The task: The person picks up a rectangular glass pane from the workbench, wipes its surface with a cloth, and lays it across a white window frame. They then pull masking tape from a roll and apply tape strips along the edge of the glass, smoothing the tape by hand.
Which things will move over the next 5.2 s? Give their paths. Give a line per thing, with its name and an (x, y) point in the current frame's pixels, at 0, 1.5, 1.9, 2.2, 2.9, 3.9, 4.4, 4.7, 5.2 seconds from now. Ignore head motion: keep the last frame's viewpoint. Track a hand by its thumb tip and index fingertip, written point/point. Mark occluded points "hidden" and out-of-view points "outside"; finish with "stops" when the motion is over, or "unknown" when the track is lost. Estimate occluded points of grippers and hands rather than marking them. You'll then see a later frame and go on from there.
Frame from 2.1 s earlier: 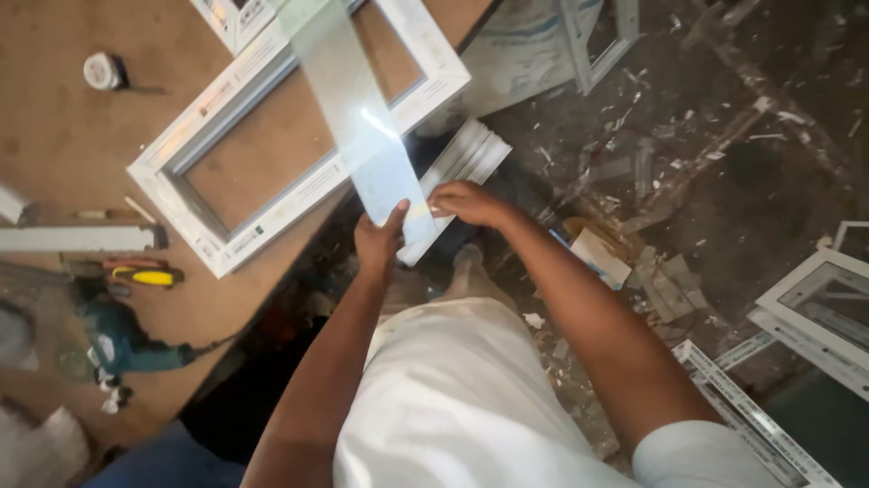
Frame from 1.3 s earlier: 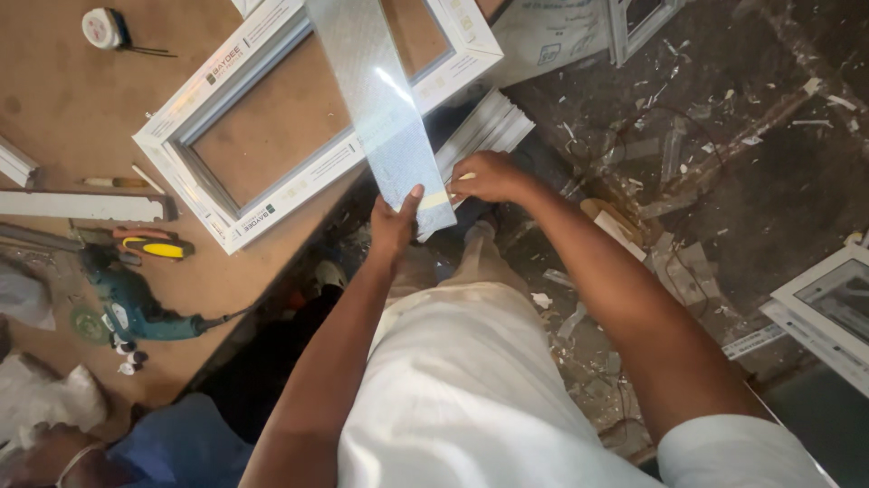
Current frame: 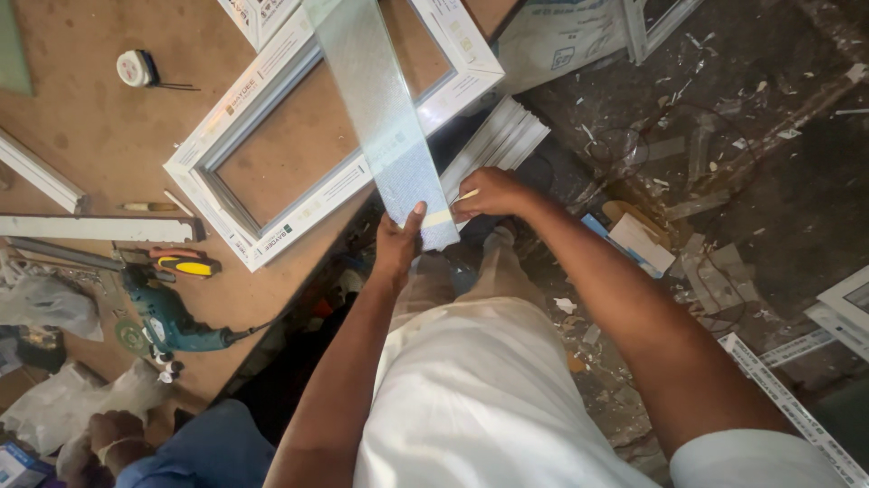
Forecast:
long frosted glass pane: (379, 106) (379, 97) (371, 89) (368, 101) (376, 86) (377, 108) (353, 163) (394, 196) (397, 168)
roll of masking tape: (471, 195) hidden (551, 221) (490, 174) (462, 194) (423, 246) (541, 191) (526, 209) (460, 265)
left hand: (421, 205)/(415, 201) (419, 198)/(419, 199) (405, 186)/(404, 188) (414, 197)/(412, 198) (401, 195)/(409, 192) (324, 78)/(346, 107) (307, 151)/(311, 178) (357, 208)/(342, 208) (404, 178)/(388, 140)
right hand: (461, 209)/(473, 209) (466, 223)/(476, 222) (538, 216)/(539, 200) (466, 197)/(462, 195) (444, 200)/(438, 204) (409, 221)/(412, 230) (552, 142)/(523, 161) (593, 143)/(536, 161) (495, 248)/(478, 234)

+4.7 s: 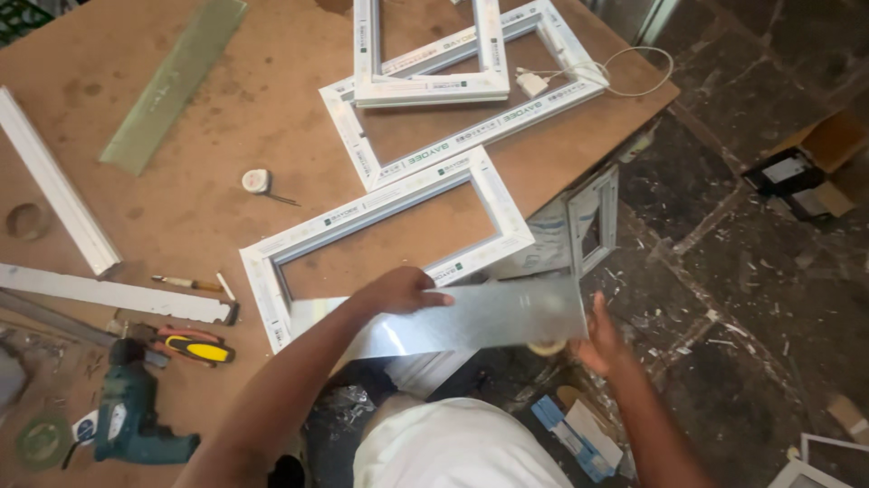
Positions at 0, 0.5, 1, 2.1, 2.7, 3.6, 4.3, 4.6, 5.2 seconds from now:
long frosted glass pane: (441, 316) (439, 298) (439, 265) (425, 251) stops
roll of masking tape: (546, 342) (480, 391) (434, 360) (520, 341) (473, 349) (489, 345) stops
left hand: (449, 301)/(422, 305) (468, 295)/(449, 272) (463, 268)/(456, 245) (432, 356)/(431, 358) (465, 358)/(459, 339) (423, 340)/(422, 345) (403, 342)/(403, 349) (401, 346)/(398, 357) (403, 346)/(405, 348)
right hand: (597, 296)/(553, 307) (515, 376)/(497, 365) (469, 351)/(451, 340) (525, 363)/(530, 327) (481, 371)/(480, 351) (486, 347)/(487, 342) (481, 346)/(492, 339) stops

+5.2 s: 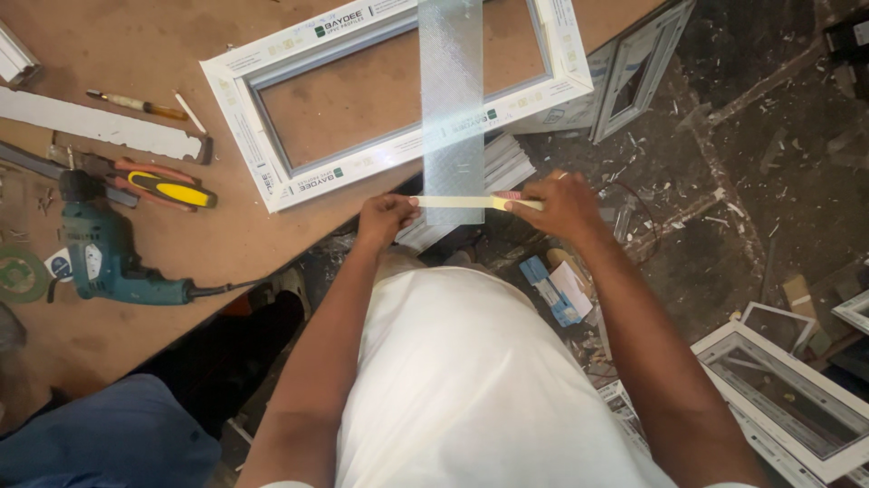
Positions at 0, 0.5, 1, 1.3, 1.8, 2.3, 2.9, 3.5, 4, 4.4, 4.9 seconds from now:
roll of masking tape: (519, 205) (515, 203) (515, 196) (513, 190) (515, 190) (525, 200) (527, 190) (517, 185) (505, 185) (503, 192) (498, 186)
left hand: (415, 199)/(416, 202) (427, 197)/(435, 200) (431, 196)/(433, 185) (429, 183)/(434, 187) (440, 185)/(443, 190) (439, 204)/(446, 196) (442, 186)/(442, 194) stops
right hand: (509, 208)/(524, 199) (506, 206)/(520, 199) (503, 199)/(512, 187) (504, 194)/(510, 190) (507, 192)/(517, 187) (522, 206)/(529, 193) (521, 192)/(529, 190) (503, 183)/(504, 188) (485, 185)/(482, 185) (481, 189)/(478, 186) (485, 187)/(484, 173)

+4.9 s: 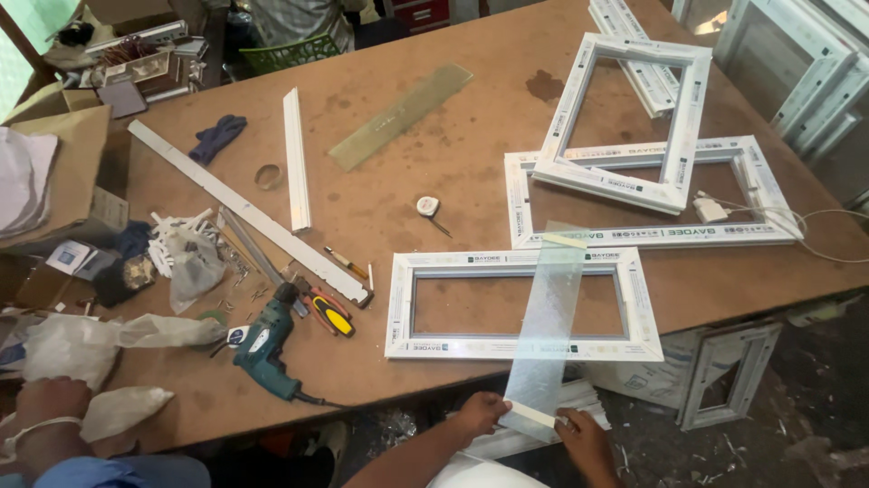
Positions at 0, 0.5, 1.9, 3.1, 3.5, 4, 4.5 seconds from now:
roll of masking tape: (566, 424) (562, 431) (539, 436) (513, 439) (511, 433) (495, 425) (500, 426)
left hand: (512, 403)/(510, 412) (512, 404)/(510, 408) (507, 430)/(514, 402) (507, 433)/(520, 423) (494, 433)/(499, 418) (473, 425)/(479, 408) (478, 428)/(482, 408)
right hand: (554, 420)/(556, 408) (554, 415)/(556, 411) (561, 437)/(558, 428) (553, 464)/(554, 453) (558, 465)/(559, 454) (561, 464)/(562, 453) (581, 469)/(581, 458)

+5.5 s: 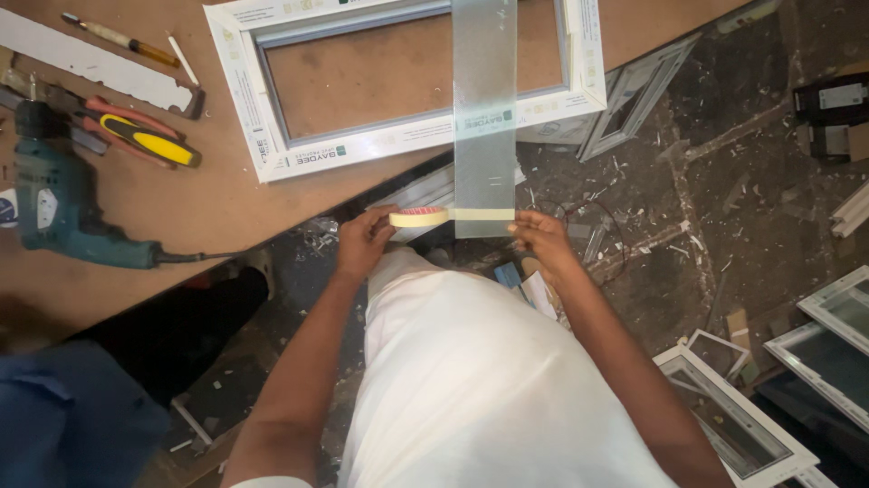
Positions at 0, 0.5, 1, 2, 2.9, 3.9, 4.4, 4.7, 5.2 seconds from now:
roll of masking tape: (418, 217) (417, 216) (413, 216) (427, 217) (453, 211) (505, 215) (530, 217) (537, 218) (538, 217)
left hand: (393, 228)/(395, 207) (390, 227)/(391, 205) (387, 230)/(388, 207) (409, 232)/(407, 210) (453, 227)/(452, 227) stops
right hand: (511, 229)/(509, 219) (510, 228)/(507, 217) (502, 212)/(493, 206) (494, 210)/(504, 192) (462, 218)/(473, 218) (515, 219)/(527, 223) (534, 221)/(548, 223) (538, 221)/(558, 227) (539, 222)/(560, 228)

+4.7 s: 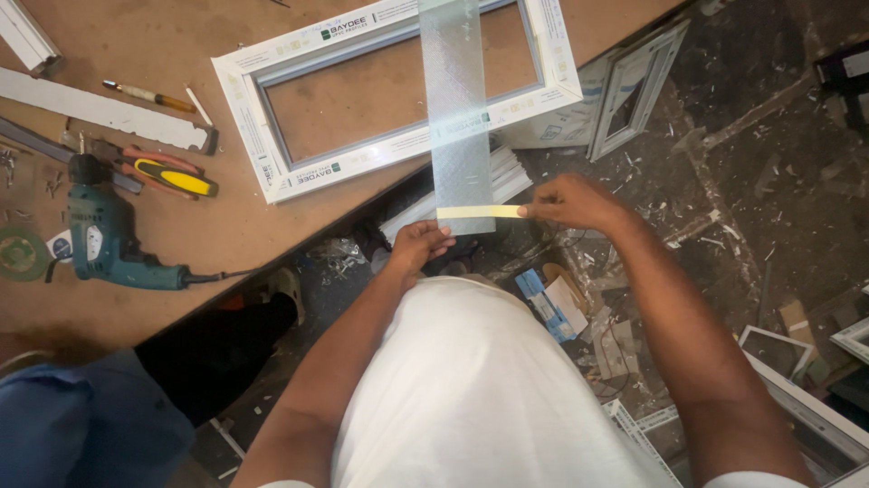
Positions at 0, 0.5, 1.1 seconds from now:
right hand: (523, 214)/(546, 218) (525, 215)/(549, 219) (522, 213)/(531, 208)

